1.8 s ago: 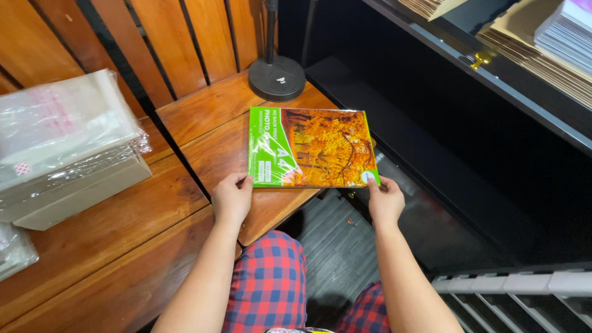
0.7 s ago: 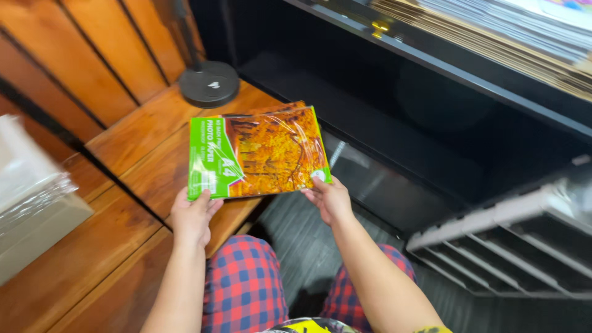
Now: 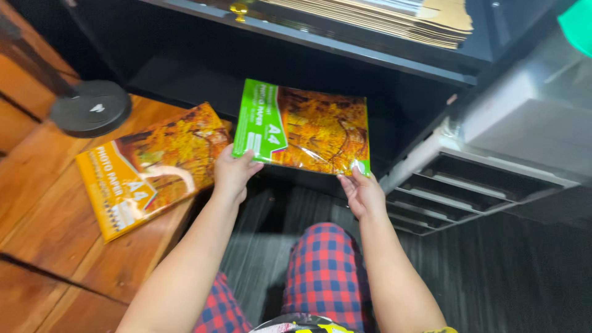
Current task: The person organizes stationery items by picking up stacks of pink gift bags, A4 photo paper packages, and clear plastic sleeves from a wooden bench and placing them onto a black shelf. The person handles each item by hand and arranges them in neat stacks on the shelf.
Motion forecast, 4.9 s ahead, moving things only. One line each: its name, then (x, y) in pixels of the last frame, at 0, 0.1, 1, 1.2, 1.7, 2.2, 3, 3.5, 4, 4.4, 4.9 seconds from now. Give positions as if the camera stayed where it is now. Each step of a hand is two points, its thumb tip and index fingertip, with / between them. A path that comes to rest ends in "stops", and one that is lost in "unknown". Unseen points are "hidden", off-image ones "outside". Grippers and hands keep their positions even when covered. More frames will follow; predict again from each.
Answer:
green A4 photo paper pack: (303, 128) (323, 127) (334, 131) (338, 125) (342, 114) (344, 114) (344, 120) stops
orange A4 photo paper pack: (155, 169) (155, 169) (155, 169) (155, 169) (155, 169) (155, 169) (155, 169) (158, 162) (118, 169) (119, 172) (114, 180)
left hand: (250, 150)/(242, 143) (268, 144)/(262, 138) (278, 146)/(275, 151) (281, 141)/(279, 145) (288, 130)/(284, 134) (289, 128)/(285, 131) (209, 181)/(204, 178) (121, 225)/(109, 226) (119, 226)/(112, 225) (120, 224)/(111, 225) (112, 224)/(105, 227)
right hand: (354, 165)/(358, 165) (368, 167)/(372, 169) (371, 171)/(371, 175) (373, 167)/(373, 169) (380, 155)/(378, 156) (379, 152)/(378, 155) (329, 156)/(331, 161) (268, 159)/(271, 160) (241, 158)/(245, 156) (242, 161)/(247, 158) (244, 171)/(249, 171)

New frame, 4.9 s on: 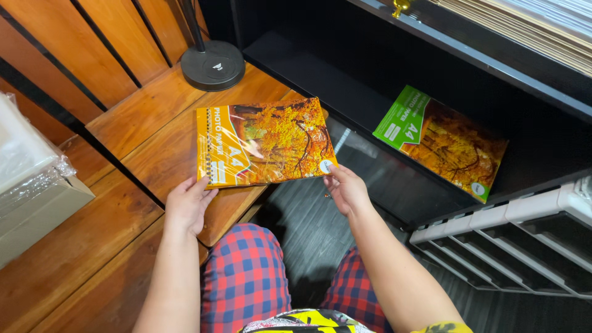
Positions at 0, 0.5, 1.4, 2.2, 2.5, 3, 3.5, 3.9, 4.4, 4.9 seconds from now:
orange A4 photo paper pack: (265, 142) (266, 145) (324, 150) (435, 152) (429, 154) (425, 156) (432, 146) stops
left hand: (208, 175)/(198, 175) (212, 180)/(205, 177) (268, 175)/(261, 161) (379, 146)/(376, 136) (376, 145)/(372, 138) (369, 150)/(360, 152) (379, 139)/(370, 138) (384, 132)/(374, 131) (385, 132)/(374, 131) (372, 156)/(364, 154)
right hand: (330, 164)/(331, 165) (324, 165)/(326, 163) (386, 190)/(390, 182) (483, 211)/(488, 206) (477, 208)/(481, 206) (466, 214)/(463, 214) (473, 202)/(470, 203) (474, 197)/(470, 196) (478, 194)/(474, 192) (435, 198)/(432, 200)

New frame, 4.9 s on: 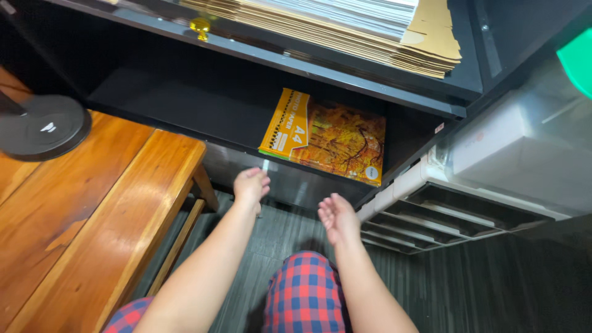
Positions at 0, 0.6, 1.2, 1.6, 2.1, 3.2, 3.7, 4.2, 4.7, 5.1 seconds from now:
small pack of clear plastic sleeves: hidden hidden outside outside outside outside outside outside (48, 220) (89, 207)
large clear sleeve pack with dotted sticker: hidden hidden outside outside outside outside outside outside outside (44, 239)
clear sleeve pack with pink strip: hidden hidden outside outside outside outside outside (13, 314) (143, 237) (160, 234)
left hand: (265, 171)/(259, 170) (219, 239)/(216, 231) (191, 266)/(204, 255) (166, 250)/(191, 278) outside outside outside outside outside (37, 271)/(33, 265)
right hand: (334, 194)/(332, 196) (269, 222)/(265, 220) (282, 238)/(270, 231) (273, 219)/(269, 239) (196, 219)/(194, 238) outside outside outside (133, 217)/(138, 195) (160, 212)/(166, 195)

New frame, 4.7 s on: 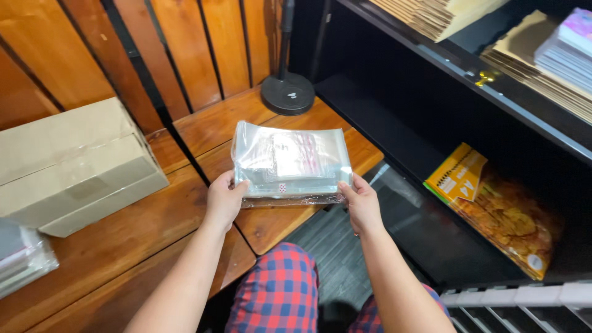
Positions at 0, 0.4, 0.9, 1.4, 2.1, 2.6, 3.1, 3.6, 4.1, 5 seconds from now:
small pack of clear plastic sleeves: (296, 155) (306, 160) (307, 163) (307, 165) (307, 167) (315, 175) (484, 101) outside outside outside
large clear sleeve pack with dotted sticker: (290, 162) (304, 167) (306, 170) (314, 170) stops
clear sleeve pack with pink strip: (291, 200) (297, 204) (296, 206) (305, 204) stops
left hand: (247, 184)/(242, 173) (258, 184)/(252, 178) (263, 186)/(252, 180) (281, 192)/(271, 175) (286, 190)/(282, 174) (289, 187)/(282, 173) (439, 127)/(435, 95) outside outside (480, 136)/(486, 114)
right hand: (338, 182)/(344, 169) (345, 189)/(350, 179) (344, 192)/(351, 186) (332, 184)/(342, 169) (327, 183)/(335, 169) (338, 187)/(337, 177) (529, 133)/(530, 114) outside outside outside

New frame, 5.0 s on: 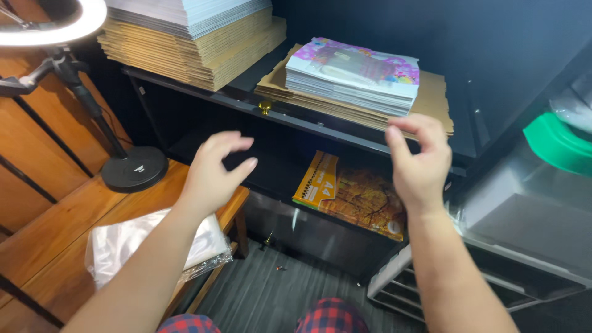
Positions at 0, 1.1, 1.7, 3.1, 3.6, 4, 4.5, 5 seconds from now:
large clear sleeve pack with dotted sticker: (148, 245) (153, 245) (155, 243) (150, 237) (182, 184) (266, 100) (366, 43) (367, 53)
left hand: (252, 159)/(251, 140) (108, 298)/(102, 291) (110, 288)/(104, 290) (94, 284)/(91, 278) (116, 223)/(113, 211) (186, 110)/(186, 99) (286, 35)/(288, 28) (295, 41)/(296, 35)
right hand: (391, 129)/(392, 122) (226, 249)/(231, 234) (221, 241)/(227, 234) (224, 235)/(223, 221) (270, 201)/(272, 182) (362, 137)/(372, 116) (431, 74)/(437, 63) (424, 74)/(433, 65)

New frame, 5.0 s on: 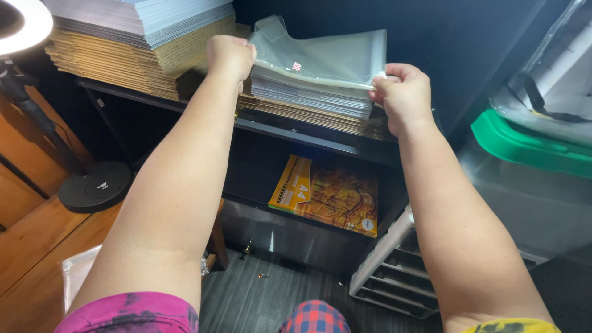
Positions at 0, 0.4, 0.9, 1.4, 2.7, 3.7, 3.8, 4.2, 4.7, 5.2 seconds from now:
large clear sleeve pack with dotted sticker: (319, 58) (315, 68) stops
clear sleeve pack with pink strip: (81, 273) (81, 273) (81, 273) (81, 273) (121, 269) (120, 272) (121, 272) (125, 273) (112, 255) (159, 137)
left hand: (249, 47)/(250, 42) (253, 60)/(251, 58) (238, 60)/(237, 64) (187, 191)/(189, 184) (70, 324)/(63, 320) (66, 315)/(58, 319) (69, 313)/(63, 318) (75, 311)/(68, 307) (54, 301)/(44, 292) (91, 150)/(96, 139)
right hand: (374, 77)/(383, 68) (374, 86)/(380, 82) (389, 79)/(392, 78) (362, 111)/(362, 126) (192, 259)/(195, 251) (186, 265)/(199, 253) (186, 260)/(192, 257) (190, 264)/(193, 258) (191, 248)/(192, 238) (271, 137)/(277, 128)

